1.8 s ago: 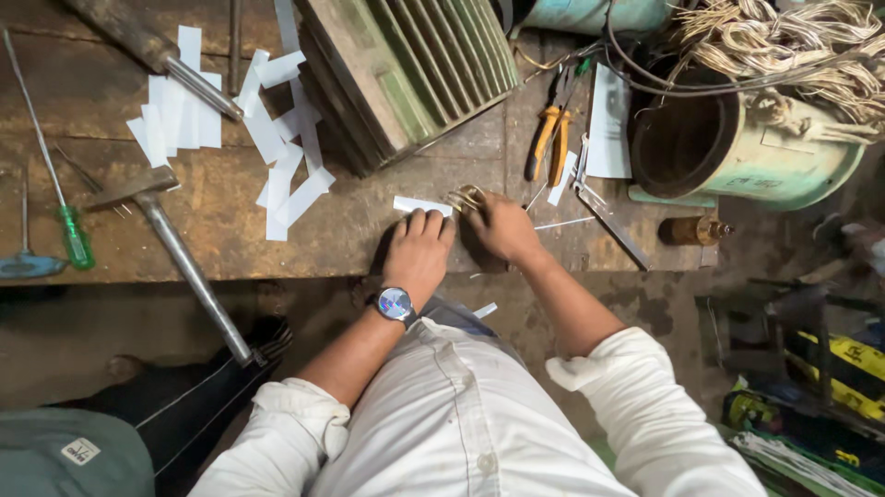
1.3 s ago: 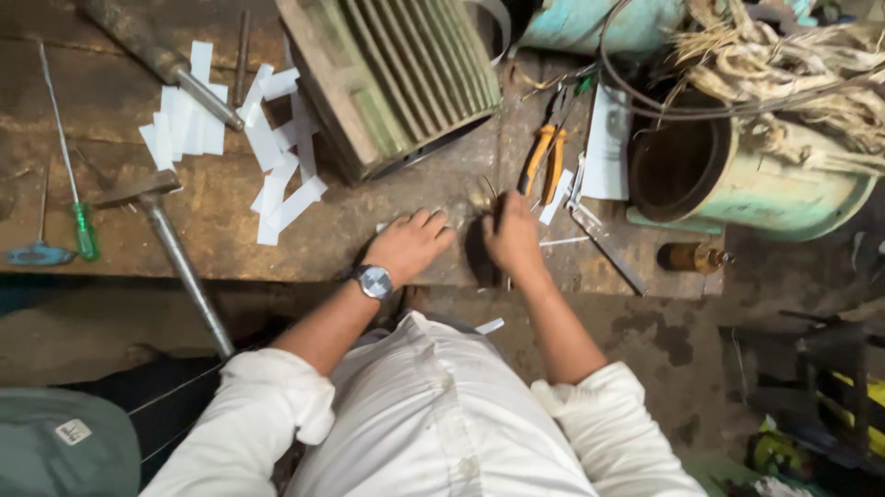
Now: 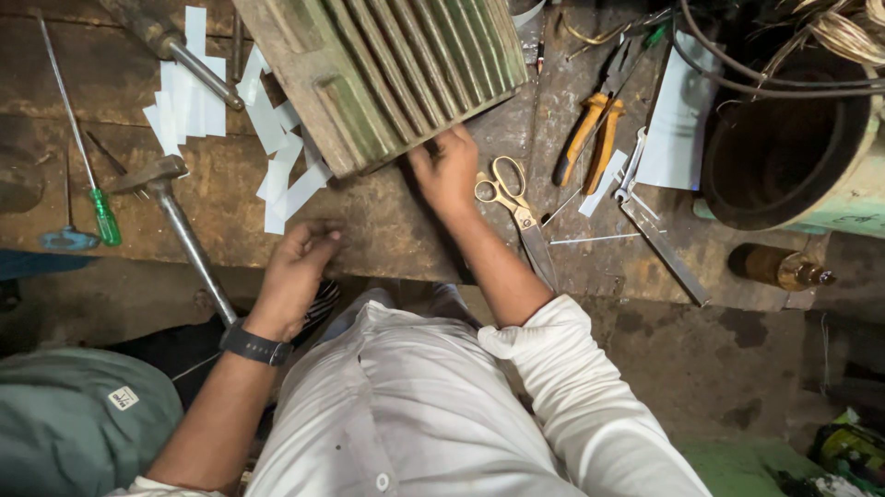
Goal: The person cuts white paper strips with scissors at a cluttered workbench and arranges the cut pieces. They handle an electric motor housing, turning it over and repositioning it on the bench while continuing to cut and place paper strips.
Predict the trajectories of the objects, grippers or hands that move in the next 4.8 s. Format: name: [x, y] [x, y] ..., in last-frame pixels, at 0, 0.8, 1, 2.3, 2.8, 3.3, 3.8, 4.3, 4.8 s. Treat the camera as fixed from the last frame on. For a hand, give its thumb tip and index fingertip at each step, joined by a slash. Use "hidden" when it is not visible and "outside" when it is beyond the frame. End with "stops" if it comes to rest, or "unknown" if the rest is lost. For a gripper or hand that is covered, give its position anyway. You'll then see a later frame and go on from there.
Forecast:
green finned motor housing: [380, 66] [380, 66] [380, 66] [370, 72] [357, 80] [357, 81] [373, 61] [396, 56] [364, 85]
left hand: [335, 240]/[342, 226] [339, 246]/[346, 237] [332, 241]/[340, 232] outside [295, 10]/[299, 17] [300, 10]/[300, 17] [295, 34]/[299, 8] [313, 117]/[322, 124] [262, 23]/[272, 48]
right hand: [415, 143]/[419, 121] [410, 148]/[418, 128] [411, 153]/[423, 143] [414, 143]/[422, 121] [413, 145]/[419, 122] [407, 137]/[416, 114] [383, 196]/[402, 175] [440, 185]/[457, 160] [406, 143]/[425, 172]

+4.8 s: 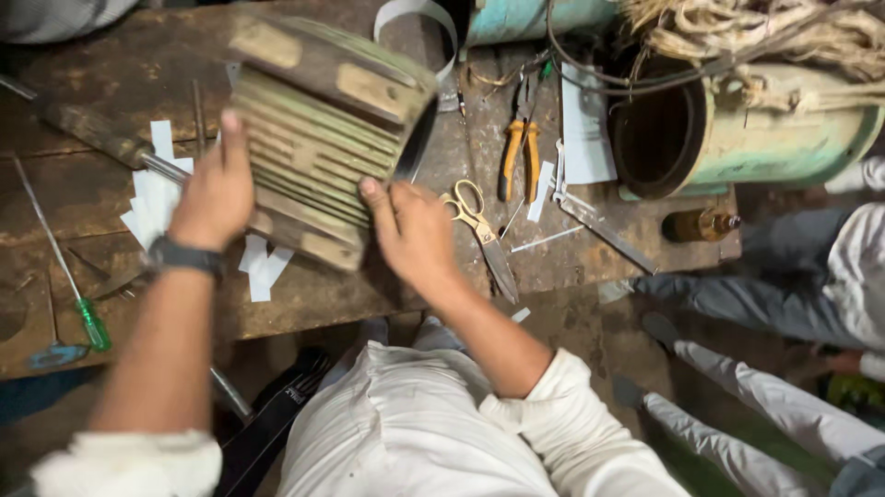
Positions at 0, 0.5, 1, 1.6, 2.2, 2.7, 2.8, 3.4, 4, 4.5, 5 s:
green finned motor housing: [326, 145] [315, 127] [313, 127] [296, 123] stops
white paper strip: hidden hidden hidden hidden hidden hidden hidden [196, 270] [362, 339] [425, 322] [424, 309]
left hand: [232, 116]/[238, 137] [219, 68]/[217, 103] [224, 73]/[211, 101] [191, 247]/[171, 241] [154, 230]/[115, 217] [156, 219]/[141, 214] [142, 211]/[131, 209] [187, 276]/[190, 277] [361, 314]/[354, 304] [425, 304]/[423, 290] [416, 318]/[409, 307]
right hand: [369, 184]/[390, 206] [409, 232]/[414, 239] [431, 245]/[433, 250] [483, 246]/[484, 253] [441, 269]/[444, 270] [417, 281]/[422, 282] [414, 283]/[418, 282] [326, 293]/[328, 279] [380, 322]/[376, 306] [446, 301]/[448, 291] [442, 311]/[438, 300]

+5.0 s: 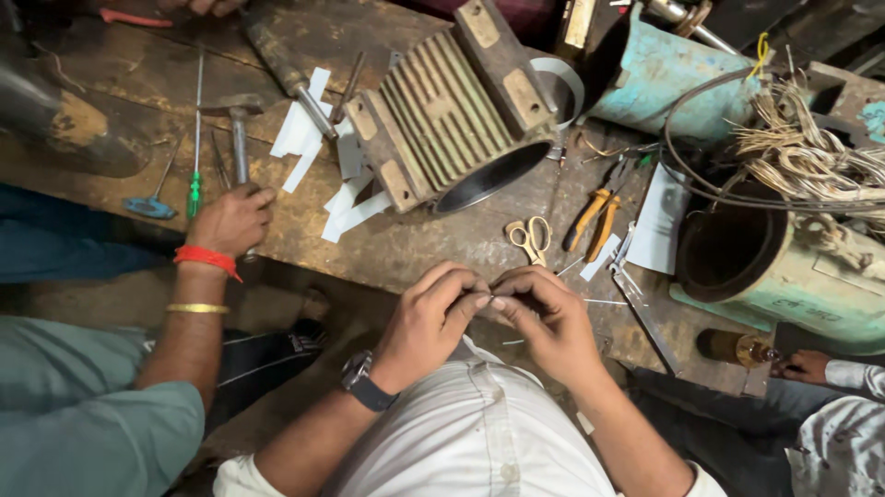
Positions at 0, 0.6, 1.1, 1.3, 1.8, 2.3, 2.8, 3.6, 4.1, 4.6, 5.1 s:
brass-handled scissors: [535, 254] [535, 254] [535, 254] [535, 254] [535, 254] [536, 258] [510, 267] [537, 286] [544, 293] [508, 262] [516, 254]
white paper strip: [488, 295] [463, 304] [440, 295] [442, 297] [463, 293] [462, 266] [462, 247] [462, 243] [492, 275] [460, 252] [457, 251]
left hand: [481, 298]/[478, 287] [443, 309]/[442, 285] [431, 297]/[432, 289] [432, 298]/[435, 288] [449, 299]/[448, 282] [485, 259]/[485, 256] [472, 291]/[482, 263] [483, 283]/[493, 276] [487, 258]/[485, 252] [472, 287]/[480, 265] [476, 281]/[484, 268]
right hand: [500, 305]/[501, 294] [486, 297]/[489, 277] [452, 311]/[457, 300] [455, 312]/[460, 300] [479, 302]/[480, 291] [518, 258]/[545, 239] [495, 266]/[504, 253] [505, 266]/[499, 275] [503, 268]/[509, 265] [495, 260]/[506, 251] [506, 251]/[514, 240]

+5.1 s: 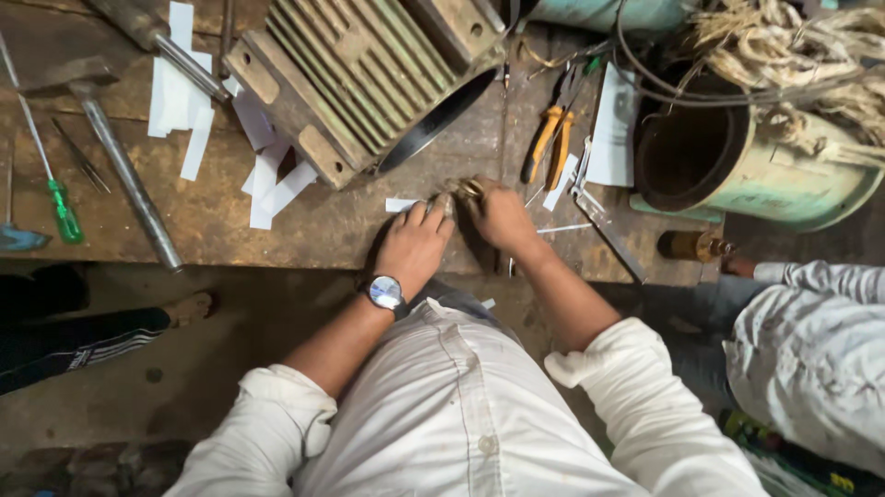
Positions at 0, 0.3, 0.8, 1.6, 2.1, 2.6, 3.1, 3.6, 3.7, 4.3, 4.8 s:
white paper strip: [412, 206] [425, 205] [451, 204] [420, 205] hidden hidden hidden hidden hidden hidden hidden
left hand: [439, 235]/[445, 219] [432, 210]/[438, 201] [433, 208]/[431, 202] [402, 209]/[401, 204] [371, 231]/[376, 226] [352, 233]/[358, 229] [355, 237]/[362, 235] [356, 242]/[361, 240] [355, 241]/[360, 239] [355, 245]/[359, 241] [352, 249]/[355, 246]
right hand: [465, 195]/[471, 180] [484, 207]/[499, 178] [443, 211]/[455, 195] [426, 217]/[427, 190] [423, 131]/[425, 106] [426, 132]/[426, 110] [421, 125]/[431, 110] [416, 135]/[425, 115] [419, 138]/[429, 125] [412, 135]/[422, 109] [414, 130]/[422, 113]

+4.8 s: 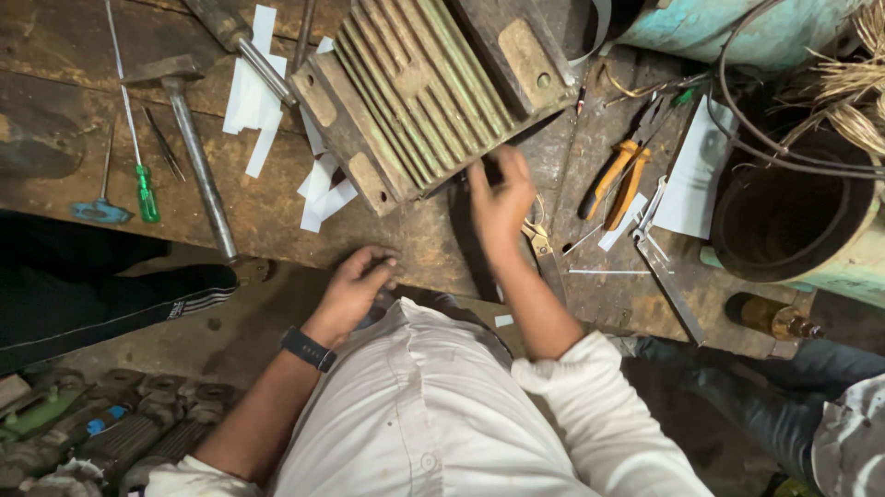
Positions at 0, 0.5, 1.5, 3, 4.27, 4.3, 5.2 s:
green finned motor housing: [429, 88] [429, 88] [468, 80] [478, 102] [414, 81] stops
white paper strip: hidden hidden hidden [243, 99] [457, 322] [459, 324] [411, 340]
left hand: [392, 264]/[397, 259] [350, 209]/[355, 204] [336, 119]/[341, 107] [265, 120]/[248, 108] [450, 320]/[445, 306] [451, 320]/[446, 306] [402, 323]/[398, 308]
right hand: [470, 157]/[481, 139] [469, 170]/[465, 156] [555, 139]/[542, 130] [501, 179]/[488, 172] [476, 335]/[472, 317] [477, 337]/[473, 318] [433, 322]/[435, 310]

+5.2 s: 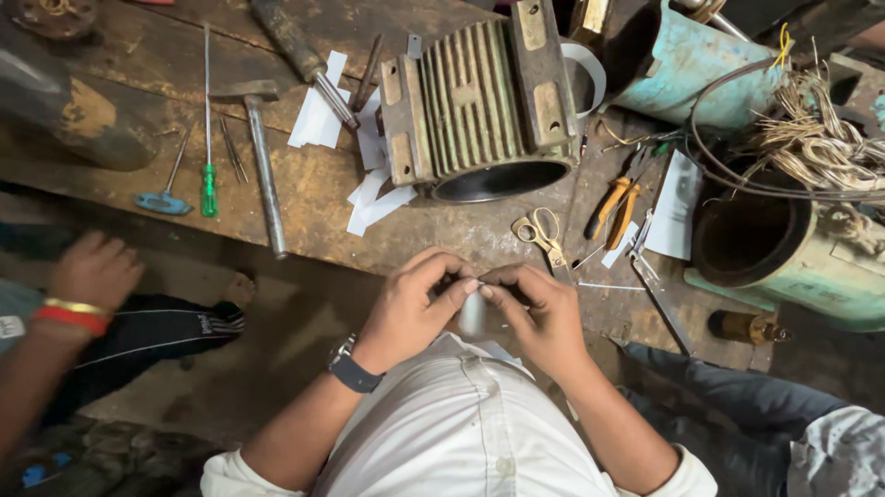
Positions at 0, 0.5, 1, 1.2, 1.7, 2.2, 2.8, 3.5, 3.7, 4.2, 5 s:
brass-handled scissors: [552, 251] [552, 251] [552, 251] [552, 251] [552, 251] [552, 251] [552, 251] [518, 264] [526, 251] [543, 258] [529, 294]
white paper strip: [473, 306] [461, 307] [457, 277] [434, 275] [457, 279] [466, 295] [503, 255] [474, 239] [476, 240] [462, 241] [492, 270]
left hand: [472, 285]/[466, 276] [455, 291]/[451, 282] [450, 292]/[445, 260] [441, 284]/[431, 251] [444, 281]/[443, 270] [458, 287]/[461, 278] [496, 266]/[493, 256] [481, 285]/[493, 258] [485, 283]/[494, 255] [494, 271]/[507, 259] [493, 293]/[490, 282]
right hand: [490, 294]/[491, 285] [476, 298]/[477, 288] [471, 281]/[473, 274] [469, 284]/[469, 264] [471, 292]/[472, 278] [480, 295]/[483, 287] [522, 271]/[537, 252] [507, 252]/[514, 242] [512, 250]/[522, 239] [520, 242]/[527, 250] [505, 267]/[498, 268]

